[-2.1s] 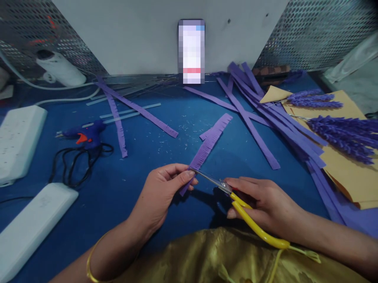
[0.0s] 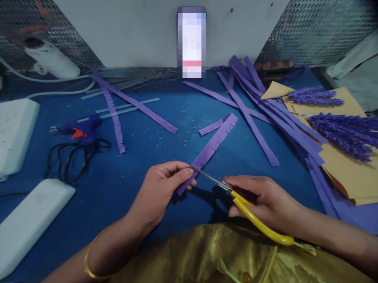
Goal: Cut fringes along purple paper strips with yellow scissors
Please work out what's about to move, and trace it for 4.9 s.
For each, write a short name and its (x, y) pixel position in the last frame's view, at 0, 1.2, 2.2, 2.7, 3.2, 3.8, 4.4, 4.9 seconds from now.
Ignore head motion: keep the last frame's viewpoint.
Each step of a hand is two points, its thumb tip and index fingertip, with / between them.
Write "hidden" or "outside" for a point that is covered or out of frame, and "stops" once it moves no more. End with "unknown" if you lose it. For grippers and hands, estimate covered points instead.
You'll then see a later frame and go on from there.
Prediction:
folded purple paper strip: (209, 149) (208, 144) stops
right hand: (224, 212)/(225, 201) (224, 213)/(219, 188) (225, 208)/(221, 190) (224, 208)/(226, 199) (223, 212)/(219, 187) (226, 209)/(222, 189) (225, 208)/(222, 190) (225, 211)/(229, 204)

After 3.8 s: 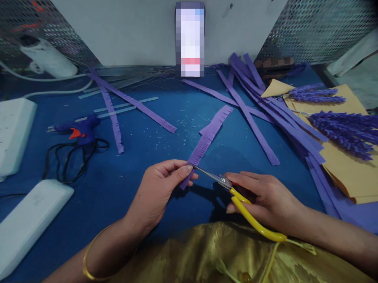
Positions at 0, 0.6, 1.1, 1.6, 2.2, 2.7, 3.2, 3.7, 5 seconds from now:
right hand: (226, 209)/(222, 189) (225, 208)/(222, 190) (225, 211)/(229, 204) (224, 210)/(220, 184) (227, 210)/(221, 189) (224, 208)/(219, 186) (224, 209)/(223, 193) (225, 207)/(223, 192) (225, 215)/(233, 210)

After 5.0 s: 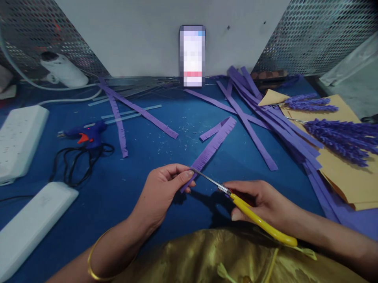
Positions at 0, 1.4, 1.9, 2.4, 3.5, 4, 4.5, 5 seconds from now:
right hand: (225, 218)/(232, 214) (222, 214)/(220, 195) (223, 214)/(219, 193) (222, 213)/(226, 203) (224, 215)/(219, 192) (223, 215)/(220, 194) stops

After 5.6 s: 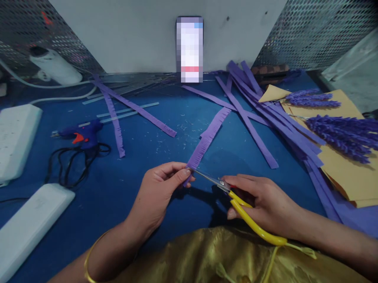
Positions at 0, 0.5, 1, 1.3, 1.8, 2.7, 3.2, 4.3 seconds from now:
right hand: (223, 214)/(219, 191) (223, 213)/(221, 195) (222, 214)/(220, 195) (222, 214)/(224, 200) (220, 214)/(225, 204) (222, 210)/(220, 193) (221, 213)/(219, 192) (224, 215)/(221, 194)

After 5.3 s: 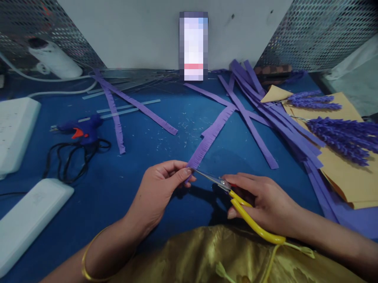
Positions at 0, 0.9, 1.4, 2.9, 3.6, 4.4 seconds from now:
right hand: (222, 214)/(219, 187) (223, 212)/(220, 189) (224, 213)/(220, 190) (223, 213)/(219, 190) (222, 213)/(219, 190) (223, 209)/(224, 197)

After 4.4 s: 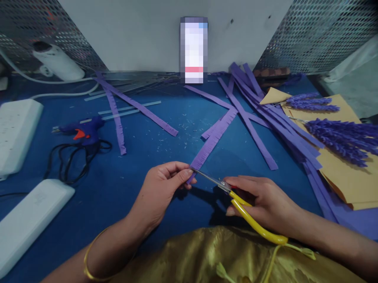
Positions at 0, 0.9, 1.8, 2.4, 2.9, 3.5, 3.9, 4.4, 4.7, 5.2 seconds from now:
right hand: (223, 209)/(224, 197) (222, 214)/(219, 187) (225, 213)/(221, 191) (224, 212)/(221, 192) (224, 212)/(221, 194) (222, 215)/(219, 187) (222, 213)/(219, 189) stops

